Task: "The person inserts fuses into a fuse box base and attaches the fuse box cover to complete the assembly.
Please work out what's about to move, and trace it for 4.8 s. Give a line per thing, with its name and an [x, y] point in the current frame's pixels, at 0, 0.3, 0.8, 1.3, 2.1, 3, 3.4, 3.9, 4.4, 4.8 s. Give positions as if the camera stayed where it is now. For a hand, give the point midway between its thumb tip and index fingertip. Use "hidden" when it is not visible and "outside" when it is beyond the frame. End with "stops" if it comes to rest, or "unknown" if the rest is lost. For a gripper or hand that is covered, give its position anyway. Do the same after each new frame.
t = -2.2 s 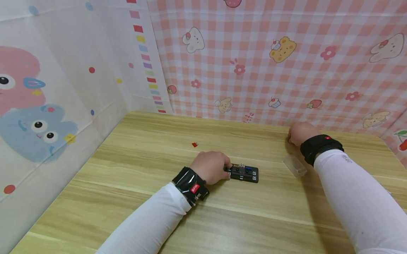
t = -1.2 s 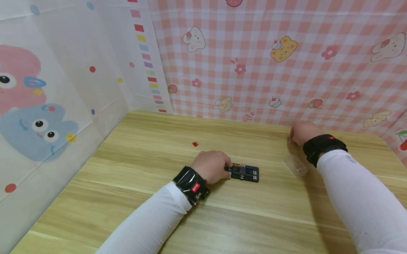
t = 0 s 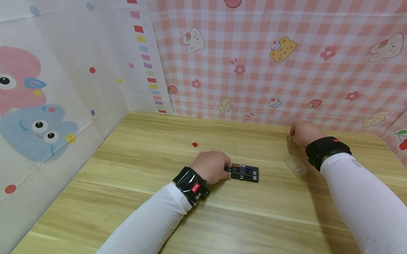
small yellow blade fuse: [290, 138] [290, 137] [289, 135] [285, 135] [277, 139] [261, 147] [258, 150] [252, 156] [244, 162] [237, 167]
right hand: [286, 136] [286, 136] [284, 135] [279, 135] [272, 138] [258, 147] [255, 150] [250, 155] [242, 162] [236, 168]

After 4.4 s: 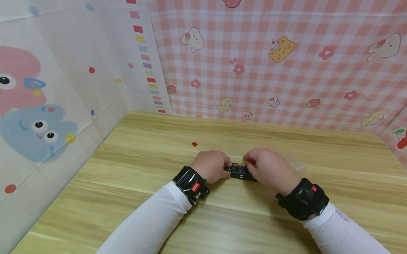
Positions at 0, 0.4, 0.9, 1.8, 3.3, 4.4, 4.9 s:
small yellow blade fuse: [244, 162] [237, 167] [234, 168] hidden hidden hidden hidden
right hand: [242, 162] [236, 167] [233, 169] stops

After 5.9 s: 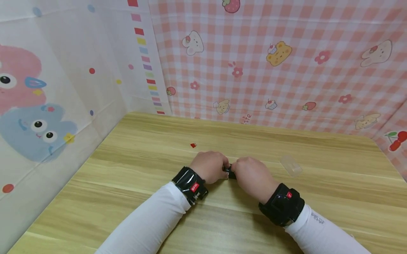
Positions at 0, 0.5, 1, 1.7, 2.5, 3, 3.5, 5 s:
left hand: [227, 172] [227, 172] [227, 171] [227, 170] [227, 170] [204, 152] [193, 146] [193, 147]
right hand: [234, 172] [235, 173] [249, 165] [250, 177] stops

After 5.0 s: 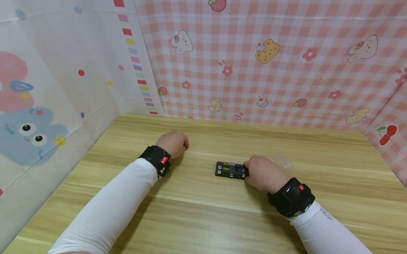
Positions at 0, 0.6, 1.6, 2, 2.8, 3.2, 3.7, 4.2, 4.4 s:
small red blade fuse: [186, 147] [187, 147] [194, 144] [208, 148] [232, 165] [237, 167] [240, 168] stops
left hand: [186, 147] [186, 147] [194, 144] [208, 147] [232, 162] [235, 164] [237, 166] stops

